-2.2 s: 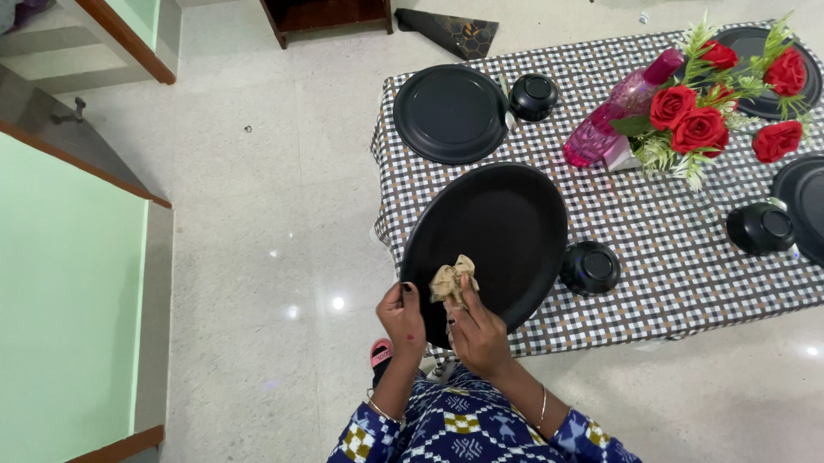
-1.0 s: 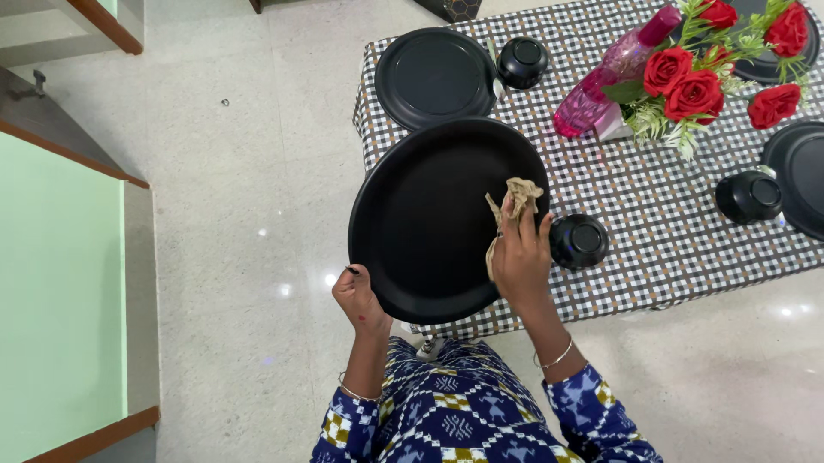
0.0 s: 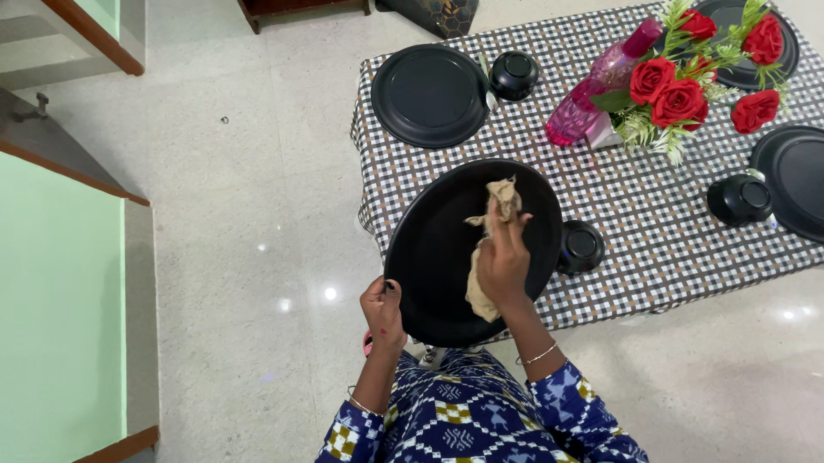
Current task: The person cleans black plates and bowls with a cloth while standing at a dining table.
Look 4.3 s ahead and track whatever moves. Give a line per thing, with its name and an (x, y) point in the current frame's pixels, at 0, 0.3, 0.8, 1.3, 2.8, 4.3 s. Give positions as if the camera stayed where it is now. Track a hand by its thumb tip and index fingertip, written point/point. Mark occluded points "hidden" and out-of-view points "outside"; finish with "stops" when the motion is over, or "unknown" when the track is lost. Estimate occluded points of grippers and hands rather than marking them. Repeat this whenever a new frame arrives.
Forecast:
large black plate: (472, 252) (471, 242) (448, 250) (439, 249) (444, 261) (460, 282)
beige cloth: (496, 231) (418, 284) (545, 266) (533, 308) (563, 305) (539, 321)
left hand: (393, 280)/(405, 289) (389, 269)/(398, 286) (361, 270)/(376, 291) (334, 277)/(360, 263) (368, 301)/(381, 286) (381, 282)/(404, 278)
right hand: (491, 236)/(496, 201) (431, 306)/(410, 294) (567, 262)/(555, 256) (569, 271)/(533, 250) (591, 269)/(593, 259) (539, 267)/(535, 253)

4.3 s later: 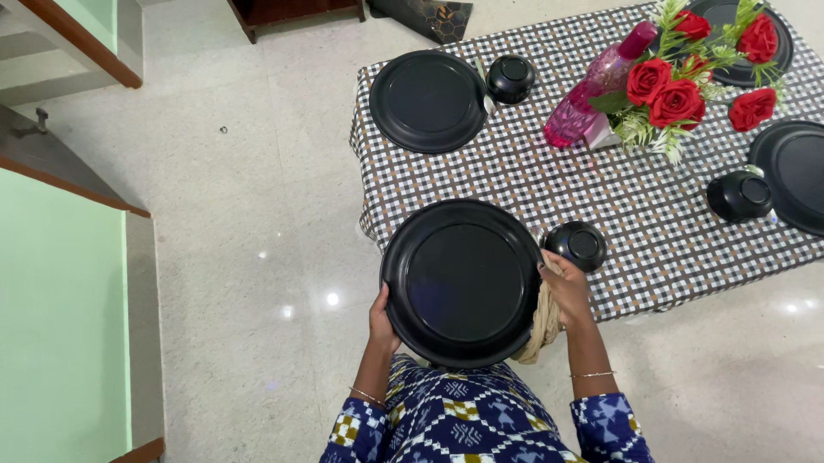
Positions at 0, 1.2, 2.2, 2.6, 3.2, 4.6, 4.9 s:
large black plate: (462, 282) (459, 271) (467, 265) (465, 264) (470, 257) stops
beige cloth: (542, 319) (522, 306) (550, 268) (516, 251) (468, 265) (440, 218) (445, 199)
left hand: (384, 284)/(406, 279) (403, 281)/(395, 303) (409, 283)/(404, 300) (427, 272)/(422, 277) (447, 276)/(426, 248) (435, 259)/(412, 240) (435, 263)/(411, 241)
right hand: (541, 265)/(537, 251) (524, 249)/(527, 233) (571, 258)/(573, 232) (541, 246)/(548, 226) (452, 287)/(451, 277) (433, 227)/(426, 216) (441, 207)/(438, 197)

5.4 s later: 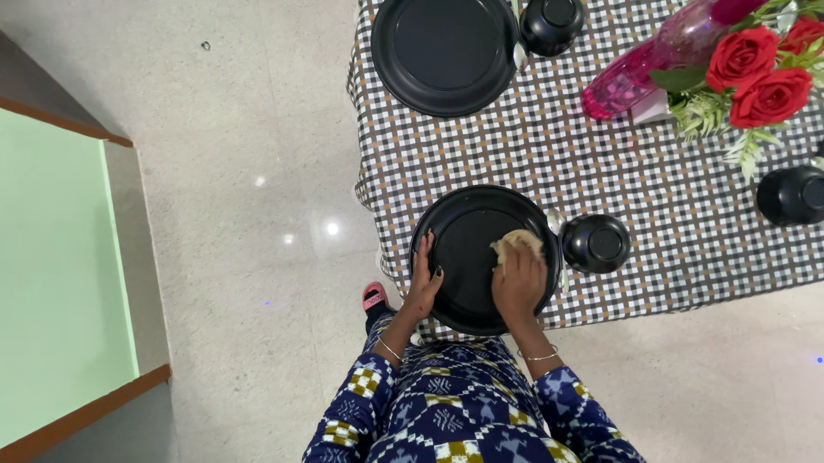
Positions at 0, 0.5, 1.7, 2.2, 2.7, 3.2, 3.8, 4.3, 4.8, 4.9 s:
beige cloth: (518, 246) (490, 228) (475, 247) (487, 290) (541, 309) (540, 274) (551, 343) (548, 364) (622, 322) (646, 301)
left hand: (442, 266)/(423, 234) (430, 266)/(422, 235) (407, 276)/(399, 254) (400, 267)/(394, 252) (449, 278)/(428, 259) (474, 285)/(455, 267) (493, 303)/(486, 282) (533, 346)/(535, 319) (552, 295)/(559, 296) (563, 286)/(574, 286)
right hand: (508, 260)/(515, 241) (473, 237)/(477, 216) (441, 250)/(429, 232) (451, 314)/(440, 298) (511, 327)/(499, 318) (538, 263)/(533, 250) (548, 329)/(538, 315) (578, 382)/(571, 343) (680, 328)/(666, 295) (713, 296)/(705, 270)

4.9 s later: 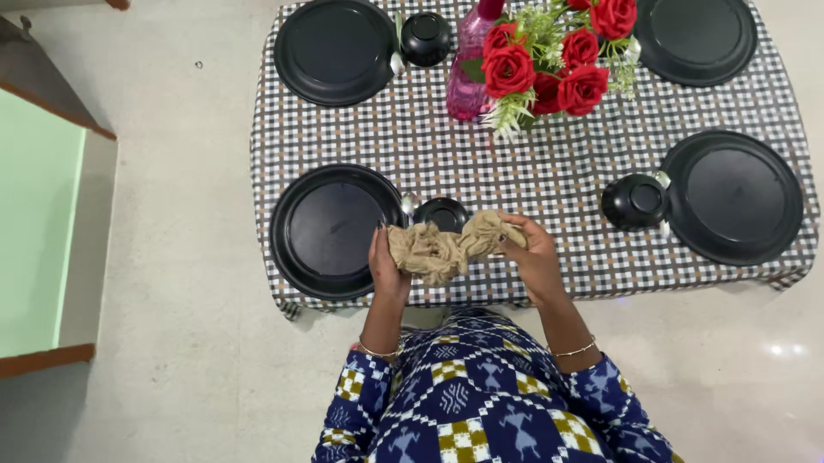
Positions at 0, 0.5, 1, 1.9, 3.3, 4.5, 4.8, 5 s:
beige cloth: (448, 246) (473, 213) (491, 221) (505, 211) (436, 210) (431, 167) (427, 174) (421, 186)
small black bowl: (440, 220) (440, 220) (440, 220) (441, 221) (416, 198) (411, 182) (398, 171) (410, 172)
left hand: (383, 230)/(394, 232) (410, 210)/(413, 201) (520, 281)/(531, 244) (456, 251)/(454, 194) (387, 202)/(422, 161) (382, 182)/(407, 143) (361, 164)/(391, 125) (368, 170)/(403, 133)
right hand: (496, 240)/(494, 218) (548, 197)/(550, 187) (493, 210)/(481, 194) (526, 207)/(525, 189) (416, 268)/(412, 235) (399, 234)/(409, 172) (427, 212)/(409, 186) (414, 238)/(395, 201)

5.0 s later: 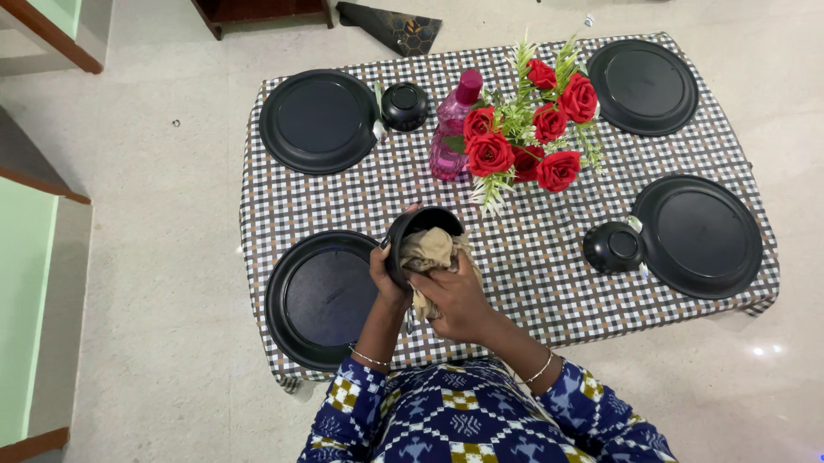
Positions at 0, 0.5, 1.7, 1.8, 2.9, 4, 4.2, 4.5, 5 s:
beige cloth: (433, 257) (446, 248) (456, 232) (455, 235) (426, 280) (439, 251) (441, 278) (459, 264) (502, 244)
small black bowl: (424, 246) (421, 248) (450, 235) (446, 238) (417, 262) (438, 226) (432, 241) (434, 247) (441, 260)
left hand: (384, 247)/(413, 208) (396, 234)/(414, 201) (431, 234)/(428, 208) (430, 236)/(426, 208) (394, 254)/(398, 228) (430, 254)/(402, 214) (418, 252)/(416, 211) (416, 246)/(420, 212) (413, 243)/(419, 229)
right hand: (428, 309)/(408, 274) (427, 274)/(428, 262) (430, 278)/(438, 235) (433, 276)/(443, 232) (438, 298)/(430, 293) (437, 268)/(440, 260) (449, 269)/(438, 269) (480, 275)/(462, 276) (529, 244)/(529, 239)

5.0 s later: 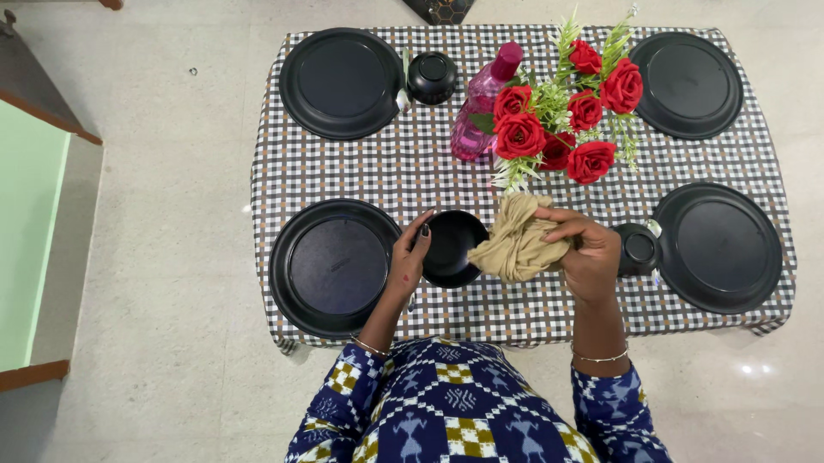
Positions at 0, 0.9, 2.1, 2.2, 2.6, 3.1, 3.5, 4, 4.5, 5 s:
beige cloth: (519, 239) (485, 237) (492, 257) (496, 254) (481, 249) (501, 249) (480, 245) (510, 249) (497, 250) (499, 263)
small black bowl: (452, 248) (450, 251) (453, 260) (453, 258) (455, 256) (457, 256) (449, 252) (462, 247) (459, 239) (448, 230)
left hand: (426, 228)/(433, 215) (441, 263)/(430, 224) (430, 267)/(439, 237) (426, 272)/(438, 238) (441, 267)/(442, 226) (431, 258)/(437, 229) (436, 260)/(451, 222) (440, 252)/(433, 222) (426, 240)/(443, 240) (410, 234)/(429, 231)
right hand: (546, 242)/(548, 236) (473, 241)/(473, 216) (464, 265)/(496, 238) (471, 259)/(498, 236) (464, 258)/(482, 233) (480, 254)/(502, 233) (463, 252)/(472, 228) (489, 253)/(503, 233) (485, 271)/(501, 250) (515, 274)/(513, 247)

